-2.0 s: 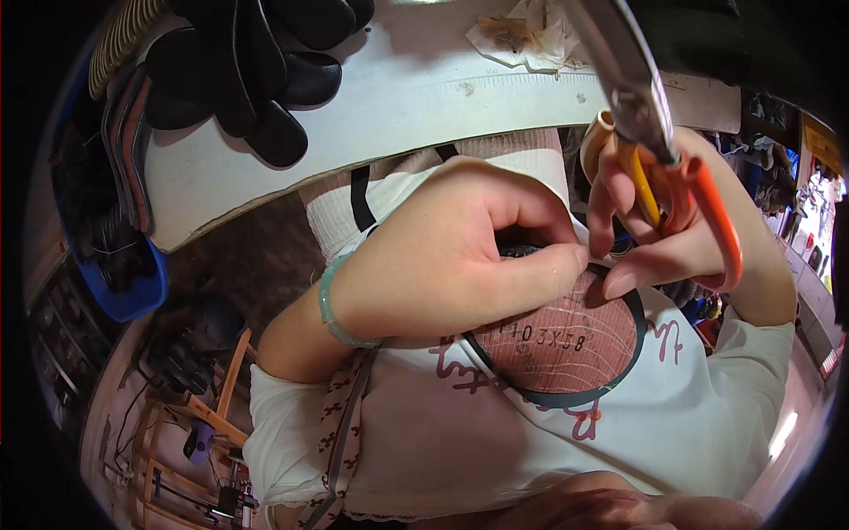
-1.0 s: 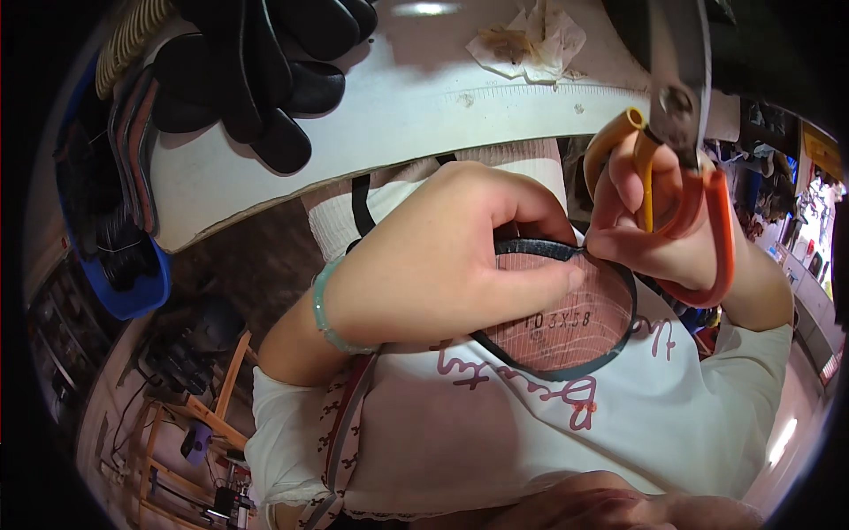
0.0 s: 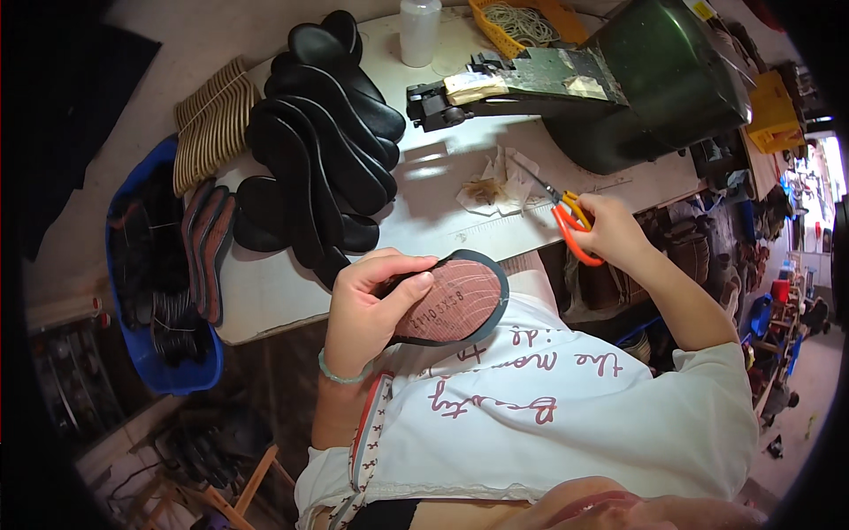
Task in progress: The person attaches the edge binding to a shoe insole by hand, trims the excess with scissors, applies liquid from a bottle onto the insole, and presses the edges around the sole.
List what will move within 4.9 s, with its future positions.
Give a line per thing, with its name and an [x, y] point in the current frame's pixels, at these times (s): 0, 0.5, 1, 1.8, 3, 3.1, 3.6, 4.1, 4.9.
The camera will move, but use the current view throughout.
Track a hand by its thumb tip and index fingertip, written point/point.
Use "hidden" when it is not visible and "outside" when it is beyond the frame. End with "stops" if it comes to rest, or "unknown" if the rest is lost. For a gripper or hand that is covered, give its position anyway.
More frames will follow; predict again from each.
pink insole with black edge binding: [444, 301] [467, 303] [505, 280] [410, 194] [449, 102] [449, 101] [450, 99] [444, 93] [438, 90]
scissors with orange and yellow handles: [560, 203] [575, 206] [577, 192] stops
left hand: [429, 278]/[435, 260] [451, 285]/[458, 264] [490, 293]/[486, 242] [411, 197]/[409, 173] [442, 78]/[441, 72] [444, 74]/[445, 71] [445, 73]/[445, 73] [436, 68]/[432, 74] [430, 70]/[431, 71]
right hand: [568, 235]/[583, 219] [589, 234]/[594, 208] [557, 282]/[538, 234] [484, 240]/[481, 208] [471, 113]/[442, 111] [469, 112]/[440, 112] [464, 113]/[434, 117] [460, 111]/[431, 118] [467, 103]/[442, 123]

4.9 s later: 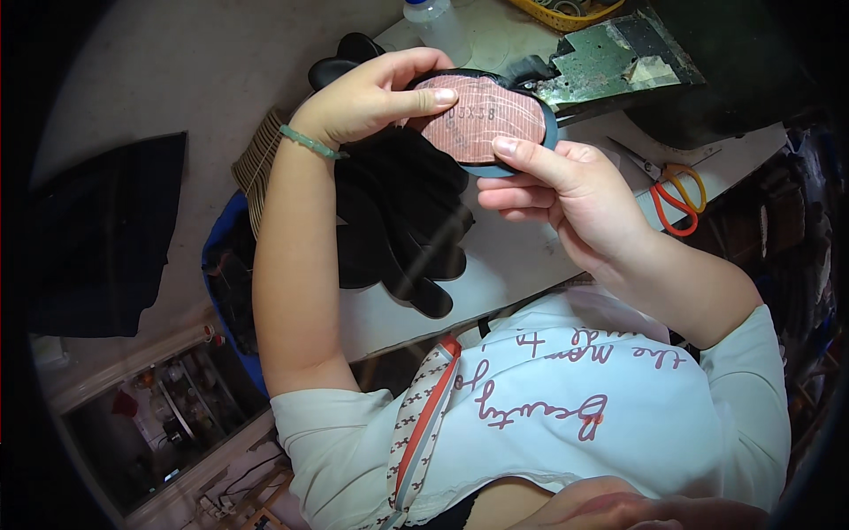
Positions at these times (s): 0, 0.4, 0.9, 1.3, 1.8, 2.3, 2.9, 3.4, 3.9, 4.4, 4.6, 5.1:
pink insole with black edge binding: [475, 122] [472, 120] [463, 166] [516, 200] [528, 173] [523, 153] [447, 141] [436, 275] [422, 286] [451, 321] [450, 332] [551, 311]
scissors with orange and yellow handles: [663, 183] [663, 183] [663, 183] [663, 183] [663, 183] [663, 183] [663, 183] [661, 174] [678, 222] [655, 218] [628, 226] [564, 210]
left hand: [457, 100]/[463, 91] [442, 102]/[442, 97] [466, 143]/[452, 137] [502, 138]/[495, 147] [510, 127]/[470, 179] [487, 99]/[449, 156] [379, 72]/[404, 69] [418, 277]/[408, 239] [420, 314]/[409, 266] [413, 315]/[436, 291] [417, 330]/[451, 325] [487, 265]/[508, 248]
right hand: [510, 138]/[491, 160] [508, 131]/[497, 152] [524, 110]/[522, 132] [552, 212]/[533, 222] [618, 220]/[599, 246] [604, 185]/[592, 221] [519, 204]/[528, 235] [671, 223]/[680, 185] [690, 289]/[689, 229] [687, 351]/[669, 206] [665, 361]/[651, 212] [594, 279]/[575, 216]

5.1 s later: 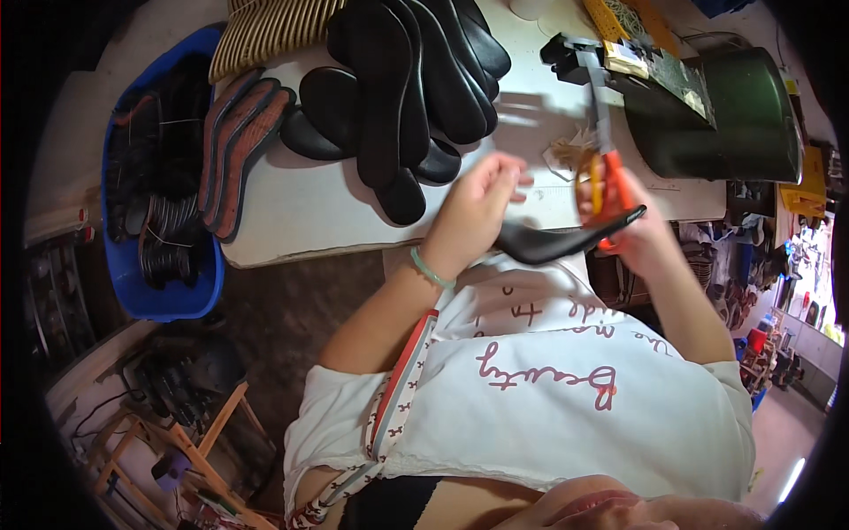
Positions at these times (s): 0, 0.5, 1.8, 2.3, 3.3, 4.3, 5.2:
pink insole with black edge binding: [557, 240] [557, 323] [601, 201] [619, 200] [645, 196] [636, 176] [620, 177]
scissors with orange and yellow handles: [604, 152] [648, 115] [663, 51] hidden hidden hidden hidden
left hand: [514, 169]/[526, 168] [495, 387]/[574, 297] [592, 246]/[601, 179] [602, 256]/[614, 162] [616, 250]/[617, 209] [602, 234]/[612, 181] [592, 243]/[611, 187]
right hand: [611, 218]/[591, 168] [679, 217]/[646, 123] [611, 229]/[619, 197] [637, 231]/[639, 210] [629, 247]/[653, 233] [629, 254]/[649, 228] [630, 240]/[639, 229]

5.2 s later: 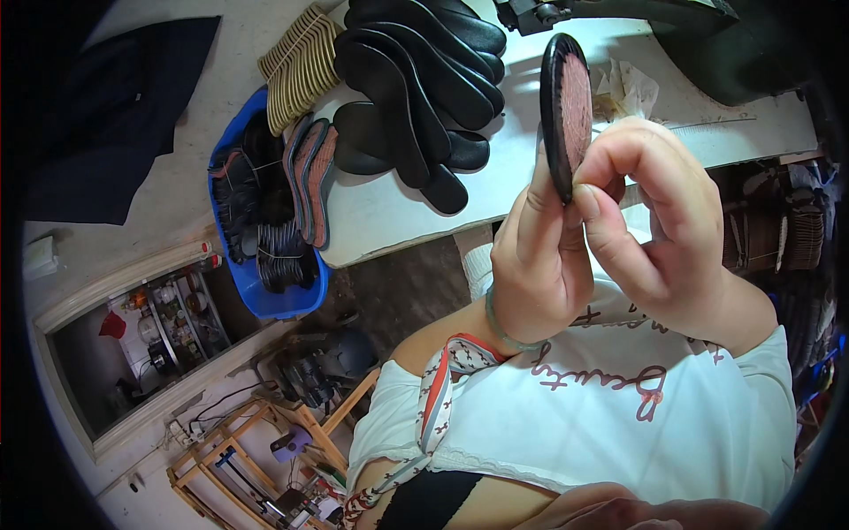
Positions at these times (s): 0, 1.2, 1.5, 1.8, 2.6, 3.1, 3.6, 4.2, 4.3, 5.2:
pink insole with black edge binding: [566, 119] [638, 236] [641, 247] [645, 262] [644, 266] [647, 279] [652, 273] [646, 278] [648, 278] [648, 303]
left hand: [579, 204]/[565, 134] [604, 197]/[616, 187] [603, 212]/[624, 194] [614, 217]/[633, 203] [620, 208]/[644, 206] [632, 221]/[628, 192] [630, 208]/[627, 200] [630, 205]/[630, 207] [632, 216]/[633, 214] [634, 256]/[636, 238]
right hand: [592, 194]/[594, 178] [677, 205]/[651, 159] [674, 203]/[647, 167] [671, 213]/[659, 179] [674, 206]/[651, 177] [695, 192]/[680, 180] [668, 191]/[665, 175] [672, 219]/[659, 193] [680, 231]/[659, 202] [664, 226]/[671, 231]

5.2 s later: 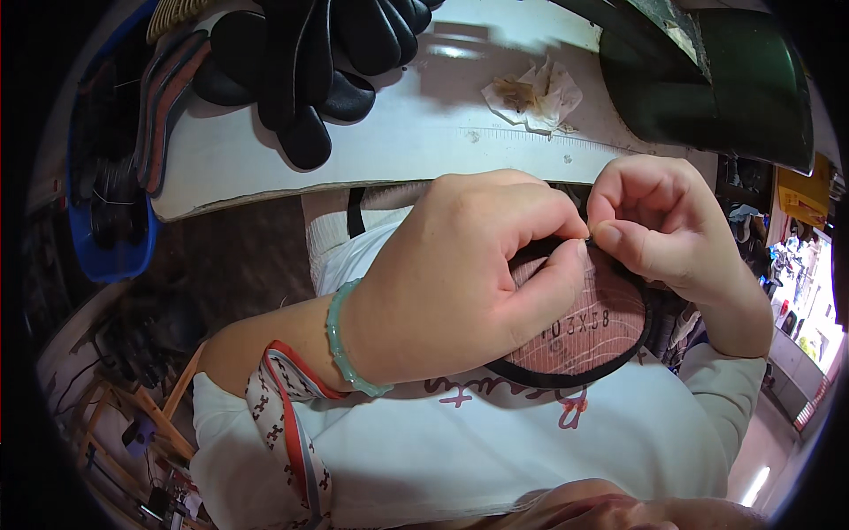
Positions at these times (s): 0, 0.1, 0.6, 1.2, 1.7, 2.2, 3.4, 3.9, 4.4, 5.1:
pink insole with black edge binding: [570, 318] [571, 322] [570, 330] [566, 315] [556, 312] [469, 222] [368, 136] [422, 150] [413, 132] [405, 123]
plastic glue bottle with blue cap: hidden hidden hidden hidden outside outside hidden [544, 148] [501, 104] [490, 85]
left hand: [560, 263]/[564, 242] [562, 265]/[562, 247] [563, 271]/[570, 254] [556, 262]/[552, 254] [555, 255]/[548, 251] [443, 143]/[444, 152] [343, 70]/[353, 57] [407, 150]/[423, 93] [401, 132]/[415, 76] [389, 129]/[415, 72]
right hand: [603, 237]/[609, 243] [604, 242]/[607, 247] [615, 294]/[601, 260] [590, 243]/[593, 247] [587, 260]/[590, 240] outside unknown

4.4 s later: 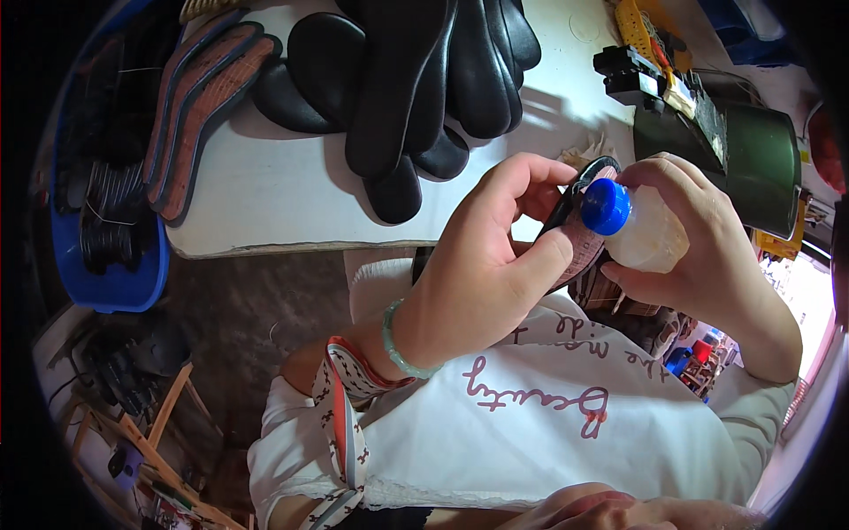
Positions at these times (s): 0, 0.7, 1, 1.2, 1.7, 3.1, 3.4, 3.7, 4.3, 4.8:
pink insole with black edge binding: [574, 236] [571, 228] [576, 225] [577, 224] [576, 222] [531, 233] [509, 222] [504, 202] [492, 211] [561, 232]
plastic glue bottle with blue cap: [639, 228] [635, 213] [638, 212] [639, 210] [637, 207] [628, 180] [641, 172] hidden outside outside
left hand: [570, 237]/[573, 181] [562, 233]/[575, 178] [566, 233]/[579, 178] [565, 230]/[579, 178] [568, 226]/[576, 176] [540, 196]/[550, 144] [518, 163]/[531, 111] [486, 145]/[488, 103] [463, 173]/[484, 156] [536, 211]/[553, 181]
right hand: [630, 261]/[627, 184] [631, 256]/[629, 174] [633, 256]/[632, 173] [635, 258]/[634, 173] [634, 258]/[632, 170] [614, 233]/[613, 138] [602, 195]/[622, 100] unknown

